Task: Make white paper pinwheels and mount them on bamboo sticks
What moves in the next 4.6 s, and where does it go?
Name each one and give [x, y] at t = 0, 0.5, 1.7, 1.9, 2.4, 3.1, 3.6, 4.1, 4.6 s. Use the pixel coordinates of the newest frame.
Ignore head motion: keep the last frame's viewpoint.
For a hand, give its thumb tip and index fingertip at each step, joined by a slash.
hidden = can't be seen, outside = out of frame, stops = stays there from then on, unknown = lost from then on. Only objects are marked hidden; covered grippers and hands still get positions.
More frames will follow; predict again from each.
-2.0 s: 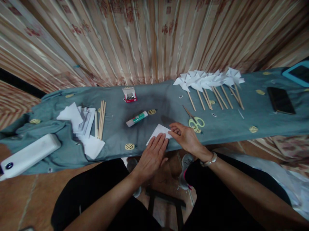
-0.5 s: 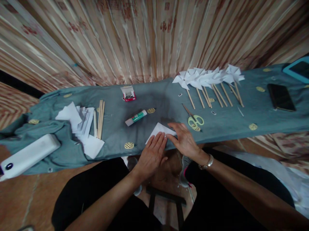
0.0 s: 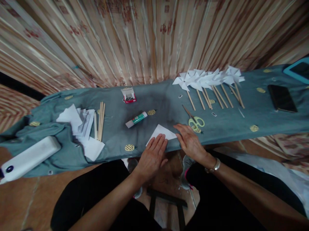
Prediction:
left hand: [166, 158]/[168, 140] [166, 158]/[168, 140] [150, 161]/[153, 145] [149, 162]/[152, 146] [151, 160]/[152, 143] [152, 160]/[152, 143] [152, 161]/[154, 144] [152, 161]/[154, 145] [151, 145]/[146, 131]
right hand: [177, 134]/[172, 127] [171, 136]/[171, 125] [183, 134]/[172, 127] [175, 134]/[171, 130] [172, 134]/[169, 132] [171, 135]/[169, 133] [170, 136]/[168, 130] [170, 138]/[168, 133] [174, 136]/[170, 136]

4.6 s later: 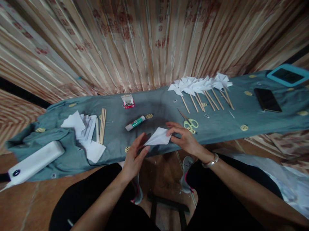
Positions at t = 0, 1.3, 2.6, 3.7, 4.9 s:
white square paper sheet: [159, 137] [160, 128] [155, 102] [151, 106] [153, 106]
light green handled scissors: [189, 122] [187, 122] [185, 121] [171, 131] [172, 131]
left hand: [148, 145]/[145, 133] [155, 130]/[152, 139] [149, 105]/[147, 113] [144, 109]/[143, 118] [146, 109]/[145, 117]
right hand: [170, 137]/[167, 137] [188, 126]/[190, 124] [186, 125]/[180, 121] [172, 136]/[164, 131] [172, 137]/[165, 132]

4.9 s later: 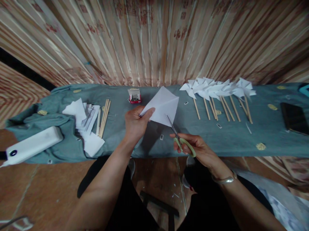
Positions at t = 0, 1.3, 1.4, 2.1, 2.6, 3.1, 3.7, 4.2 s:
white square paper sheet: [162, 107] [165, 108] [165, 108] [165, 108] [167, 109] stops
left hand: [153, 108]/[151, 117] [156, 111]/[154, 118] [157, 111]/[155, 119] [157, 110]/[155, 119] [159, 112]/[156, 119] stops

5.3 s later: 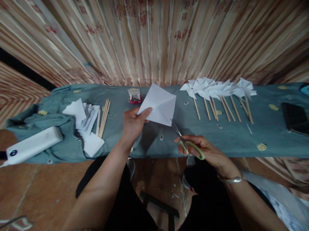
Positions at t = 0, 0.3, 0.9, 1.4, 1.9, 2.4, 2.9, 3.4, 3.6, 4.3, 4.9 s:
white square paper sheet: [158, 105] [165, 113] [176, 133] [177, 117] [172, 117] [158, 105] [163, 107] [164, 107] [164, 107] [163, 107] [165, 109]
light green handled scissors: [185, 142] [208, 124] [195, 124] [197, 119] [194, 121] [180, 138] [175, 143] stops
left hand: [152, 108]/[151, 113] [159, 116]/[157, 120] [172, 128]/[169, 128] [188, 136]/[182, 128] [177, 124]/[173, 122] [163, 112]/[159, 110] [166, 113]/[162, 113] [167, 114]/[162, 113] [166, 115]/[162, 114] [165, 116]/[162, 115] [168, 117]/[163, 118]
right hand: [188, 150]/[175, 143] [201, 129]/[198, 120] [186, 133]/[187, 123] [185, 123]/[191, 115] [183, 124]/[185, 118] [175, 141]/[170, 137] [169, 150]/[165, 143] stops

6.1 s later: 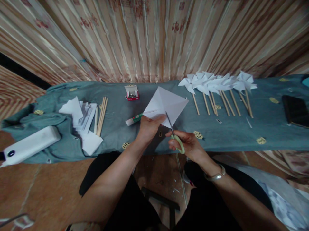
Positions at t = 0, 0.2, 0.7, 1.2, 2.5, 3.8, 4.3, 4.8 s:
white square paper sheet: [165, 107] [165, 107] [166, 107] [166, 108] [166, 108] [157, 102] [162, 106] [175, 123]
light green handled scissors: [174, 136] [174, 136] [175, 136] [174, 136] [174, 135] [176, 138] [191, 126] [202, 117]
left hand: [167, 116]/[162, 119] [167, 116]/[162, 119] [167, 116]/[164, 118] [168, 116]/[164, 118] [168, 116]/[164, 119] [161, 110]/[157, 108] [162, 112]/[159, 111] [169, 128]/[168, 124]
right hand: [168, 142]/[167, 138] [167, 142]/[167, 137] [167, 142]/[167, 137] [167, 142]/[166, 137] [167, 141]/[166, 138] [168, 144]/[168, 141] [185, 126]/[181, 128] [193, 119]/[189, 115]

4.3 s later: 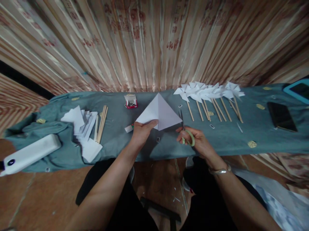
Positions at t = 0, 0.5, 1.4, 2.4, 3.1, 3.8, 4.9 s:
white square paper sheet: [159, 114] [171, 129] [169, 118] [164, 120] [156, 117] [151, 114] [153, 114]
light green handled scissors: [185, 132] [195, 123] [190, 121] [186, 120] [174, 138] [169, 149] [169, 150]
left hand: [159, 120]/[156, 118] [166, 134]/[165, 130] [172, 124]/[171, 127] [163, 120]/[160, 121] [154, 116]/[152, 117] [149, 113]/[148, 116] [151, 114]/[151, 117]
right hand: [180, 132]/[177, 134] [187, 126]/[184, 122] [178, 121]/[182, 118] [176, 120]/[179, 121] [170, 136]/[165, 137] [164, 155]/[158, 150] [165, 156]/[160, 152]

